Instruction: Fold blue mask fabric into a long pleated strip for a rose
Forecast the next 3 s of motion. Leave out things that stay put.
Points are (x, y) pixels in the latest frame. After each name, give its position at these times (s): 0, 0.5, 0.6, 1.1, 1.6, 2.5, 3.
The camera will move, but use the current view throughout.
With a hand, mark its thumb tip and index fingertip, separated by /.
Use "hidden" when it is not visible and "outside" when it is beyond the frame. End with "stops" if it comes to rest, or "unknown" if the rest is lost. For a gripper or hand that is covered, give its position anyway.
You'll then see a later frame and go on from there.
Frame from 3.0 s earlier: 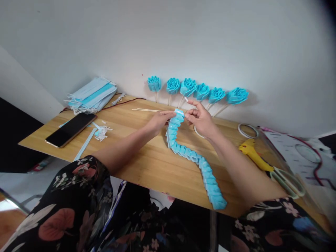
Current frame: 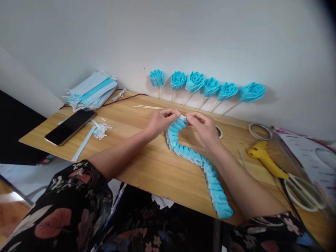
right hand: (186, 115)/(184, 118) (184, 120)/(183, 122) (185, 119)/(183, 121) (185, 119)/(184, 122) (183, 122)/(184, 125) (185, 122)/(182, 121) (186, 120)/(184, 122)

